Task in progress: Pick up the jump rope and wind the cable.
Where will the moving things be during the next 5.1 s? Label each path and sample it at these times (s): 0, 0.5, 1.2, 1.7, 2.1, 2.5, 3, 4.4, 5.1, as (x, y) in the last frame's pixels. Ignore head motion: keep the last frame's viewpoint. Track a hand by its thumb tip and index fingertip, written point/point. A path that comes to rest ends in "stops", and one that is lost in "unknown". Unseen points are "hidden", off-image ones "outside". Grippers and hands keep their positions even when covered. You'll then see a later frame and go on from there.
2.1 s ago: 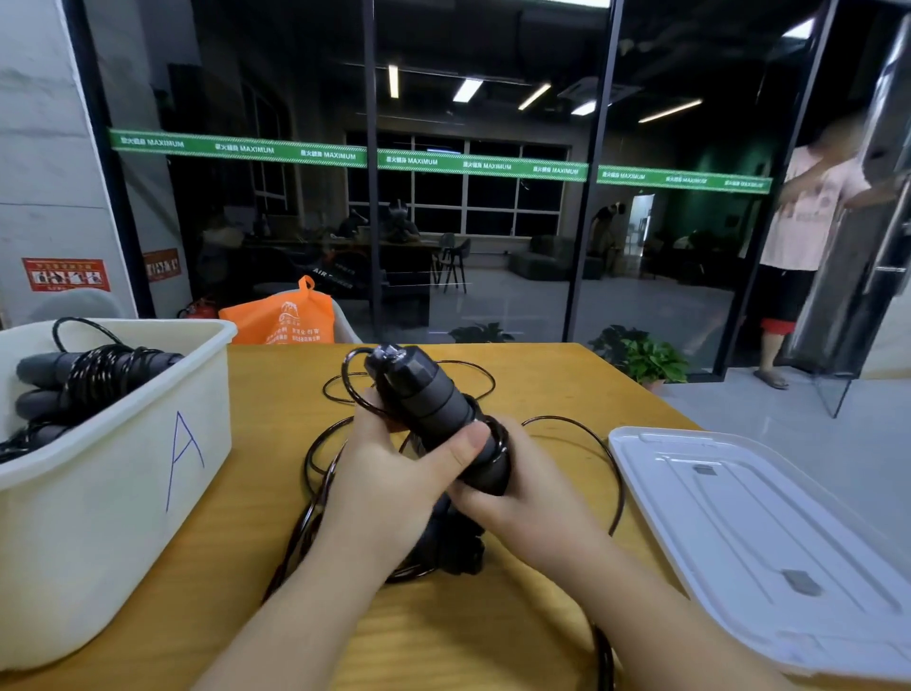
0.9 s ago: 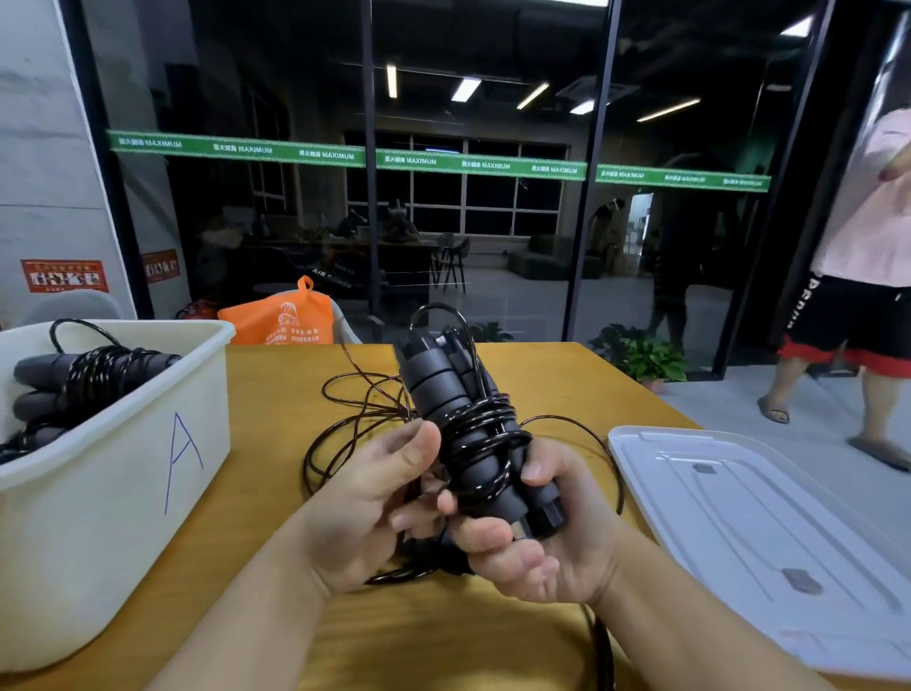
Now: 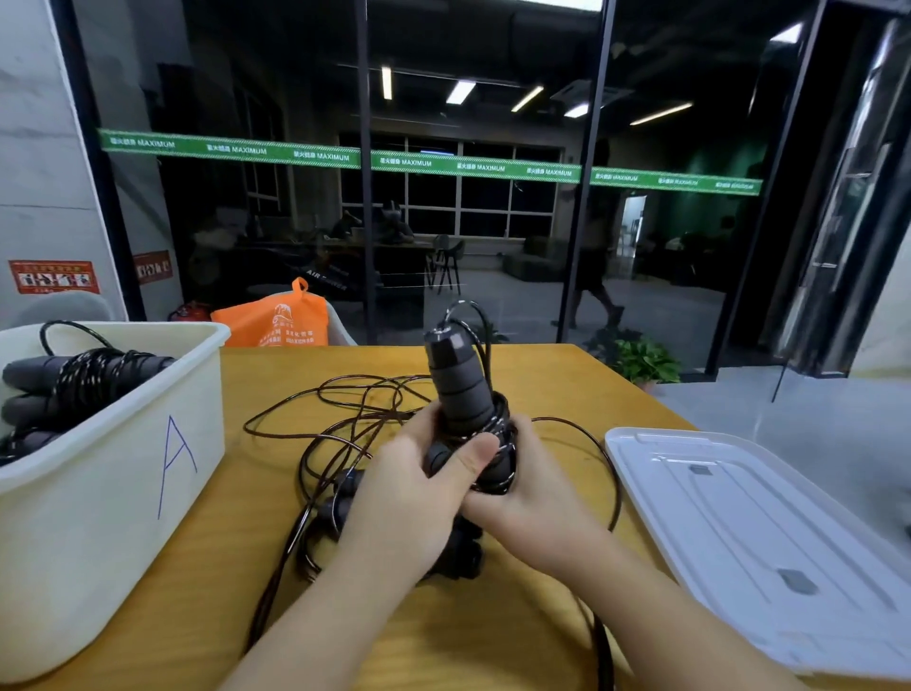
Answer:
black jump rope with foam handles: (470, 413) (481, 413) (467, 421) (446, 426) (460, 421) (484, 418) (468, 414) (473, 399) (471, 414)
left hand: (493, 432)/(489, 399) (430, 417)/(440, 410) (429, 402)/(446, 417) (460, 434)/(427, 417) (436, 427)/(390, 410) (448, 418)/(472, 427) (417, 412)/(440, 420) (400, 412)/(416, 390) (412, 396)/(429, 422)
right hand: (444, 499)/(465, 430) (512, 503)/(438, 463) (511, 440)/(428, 455) (460, 503)/(455, 425) (485, 504)/(444, 468) (510, 456)/(422, 472) (491, 444)/(434, 437) (507, 487)/(421, 456) (500, 471)/(414, 466)

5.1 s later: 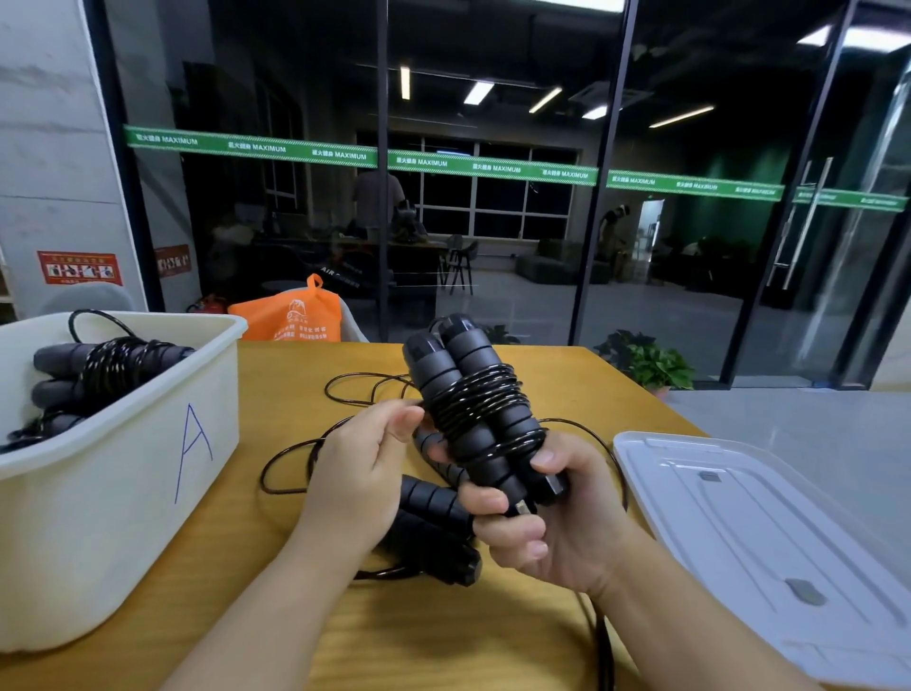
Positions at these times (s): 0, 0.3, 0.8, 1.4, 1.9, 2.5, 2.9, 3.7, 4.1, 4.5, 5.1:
black jump rope with foam handles: (480, 410) (483, 419) (461, 414) (465, 420) (467, 431) (448, 425) (458, 421) (454, 438) (444, 432) (443, 429) (453, 443)
left hand: (422, 391)/(438, 417) (431, 405)/(466, 441) (432, 403)/(440, 424) (445, 401)/(418, 437) (417, 412)/(451, 434) (425, 402)/(427, 421) (463, 427)/(428, 460) (421, 432)/(433, 410) (434, 411)/(428, 403) (466, 419)/(426, 426) (440, 417)/(391, 416)
right hand: (507, 467)/(422, 460) (515, 469)/(422, 468) (490, 471)/(479, 407) (468, 505)/(460, 480) (492, 472)/(419, 499) (477, 455)/(470, 418) (456, 495)/(484, 414) (499, 500)/(423, 502) (479, 478)/(430, 458) (427, 514)/(449, 392) (490, 534)/(436, 493)

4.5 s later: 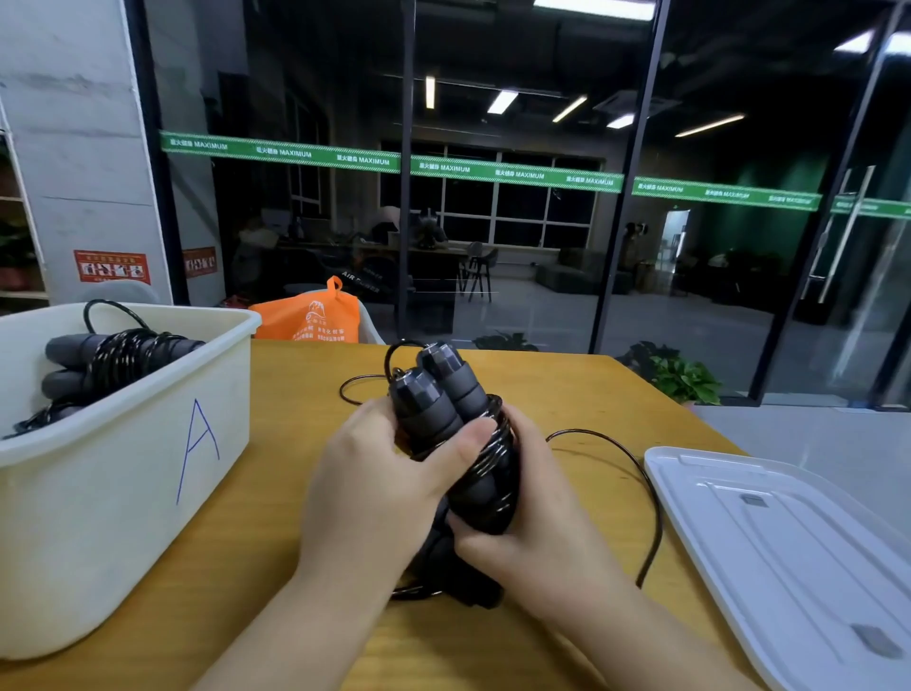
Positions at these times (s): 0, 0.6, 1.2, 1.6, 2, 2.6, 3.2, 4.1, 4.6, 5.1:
black jump rope with foam handles: (464, 436) (476, 451) (457, 464) (483, 490) (477, 496) (483, 504) (485, 503) (475, 493) (479, 498) (489, 498)
left hand: (491, 425)/(445, 431) (464, 421)/(408, 419) (459, 397)/(448, 397) (455, 393)/(500, 425) (486, 423)/(500, 446) (504, 443)/(496, 474) (435, 406)/(469, 462) (460, 397)/(464, 451) (462, 396)/(471, 461) (464, 401)/(480, 463)
right hand: (443, 529)/(472, 395) (518, 559)/(455, 507) (489, 475)/(520, 342) (489, 452)/(479, 398) (484, 458)/(503, 443) (606, 423)/(579, 427) (520, 428)/(525, 386) (506, 441)/(493, 414) (520, 435)/(490, 399) (501, 426)/(488, 408)

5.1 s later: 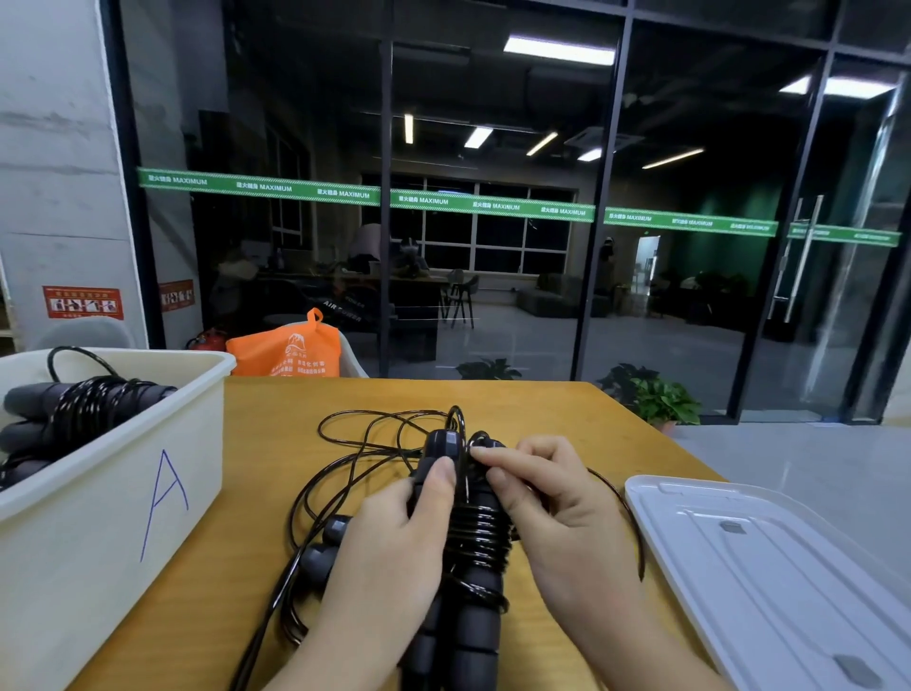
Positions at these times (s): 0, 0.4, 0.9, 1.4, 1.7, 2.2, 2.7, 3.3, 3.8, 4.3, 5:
black jump rope with foam handles: (467, 544) (420, 505) (436, 497) (434, 494) (441, 502) (455, 507) (465, 481) (487, 471) (497, 476) (484, 459) (487, 471)
left hand: (440, 444)/(458, 506) (368, 421)/(430, 462) (387, 431)/(449, 459) (388, 437)/(438, 455) (400, 443)/(403, 455) (388, 450)/(390, 500) (401, 444)/(419, 480) (420, 428)/(399, 508) (443, 424)/(426, 517) (481, 444)/(455, 520) (482, 513)/(453, 426)
right hand: (476, 468)/(462, 452) (431, 503)/(407, 488) (407, 562)/(443, 431) (410, 542)/(453, 432) (441, 522)/(462, 428) (448, 525)/(455, 458) (448, 493)/(488, 429) (474, 480)/(499, 422) (475, 484)/(499, 413) (461, 489)/(491, 396) (488, 486)/(480, 465)

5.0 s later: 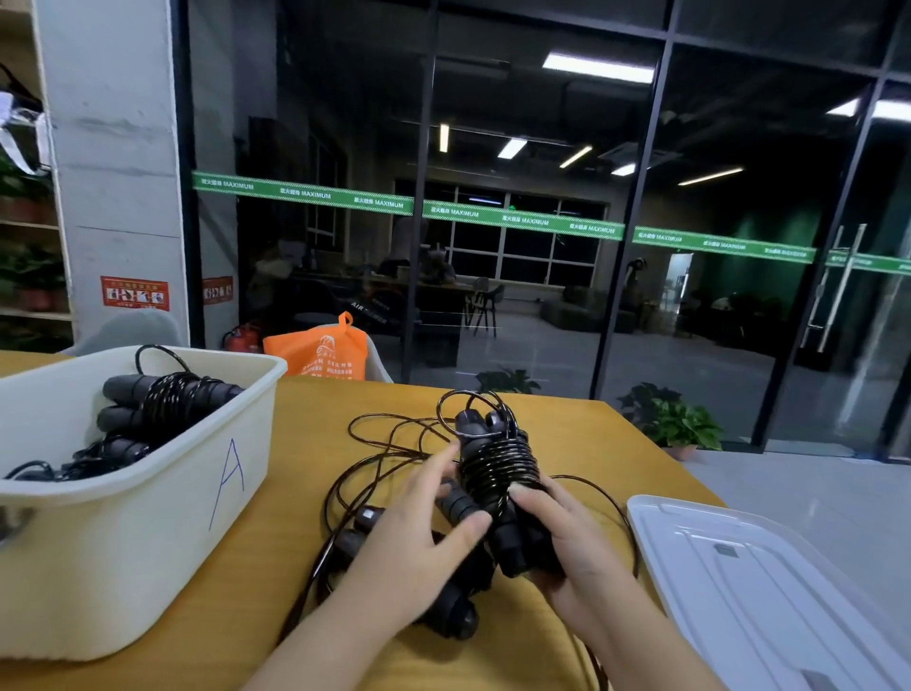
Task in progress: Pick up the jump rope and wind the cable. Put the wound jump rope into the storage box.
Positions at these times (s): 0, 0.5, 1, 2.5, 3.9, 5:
black jump rope with foam handles: (500, 479) (500, 478) (384, 391) (140, 411) stops
black jump rope with foam handles: (458, 504) (458, 504) (458, 504) (458, 504) (448, 476) (535, 410)
left hand: (494, 514)/(474, 438) (443, 507)/(489, 430) (372, 407)/(399, 349) (338, 368)/(353, 356) (310, 385)/(326, 364) (371, 318)/(397, 300)
right hand: (500, 492)/(494, 473) (520, 507)/(494, 468) (429, 391)/(406, 402) (388, 524)/(389, 493) (460, 522)/(501, 494) (510, 457)/(490, 459)

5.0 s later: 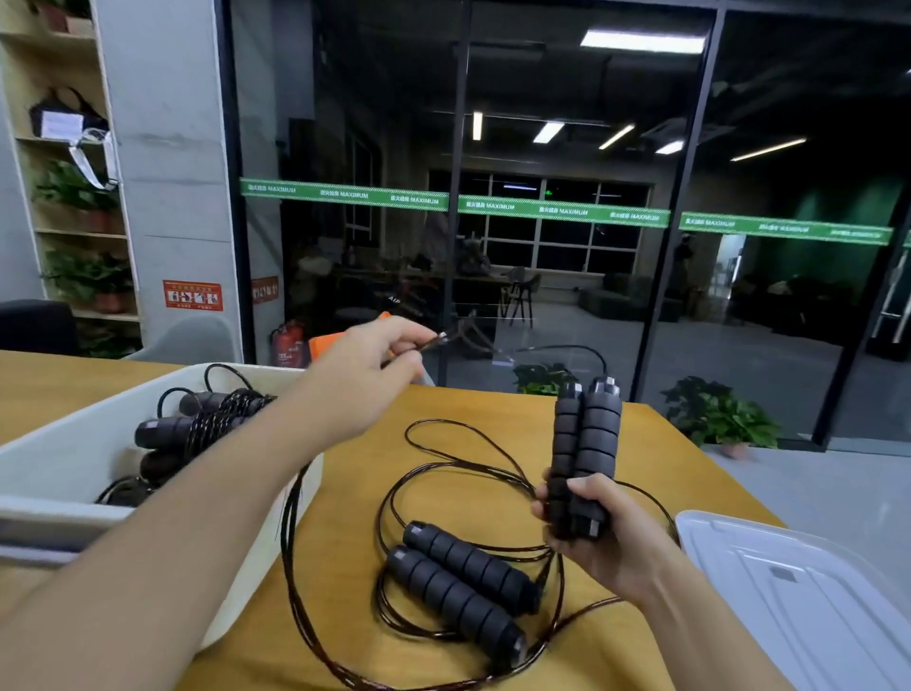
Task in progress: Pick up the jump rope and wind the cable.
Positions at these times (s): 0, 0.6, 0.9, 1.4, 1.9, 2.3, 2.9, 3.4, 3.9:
black jump rope with foam handles: (584, 456) (653, 447) (653, 448) (692, 440) (575, 488) (549, 489) (530, 508) (520, 535) (485, 507)
left hand: (419, 349)/(444, 330) (397, 532)/(382, 541) (535, 494)/(535, 517) (483, 380)/(544, 399) (414, 568)/(459, 471) (550, 492)/(492, 419) (524, 471)/(504, 480) (478, 449)/(522, 459) (446, 446)/(462, 443)
right hand: (556, 481)/(534, 478) (603, 467)/(606, 470) (603, 483)/(609, 476) (618, 467)/(622, 465) (564, 551)/(555, 520) (555, 557)/(536, 513) (564, 565)/(509, 528) (557, 570)/(492, 559) (505, 515)/(503, 455)

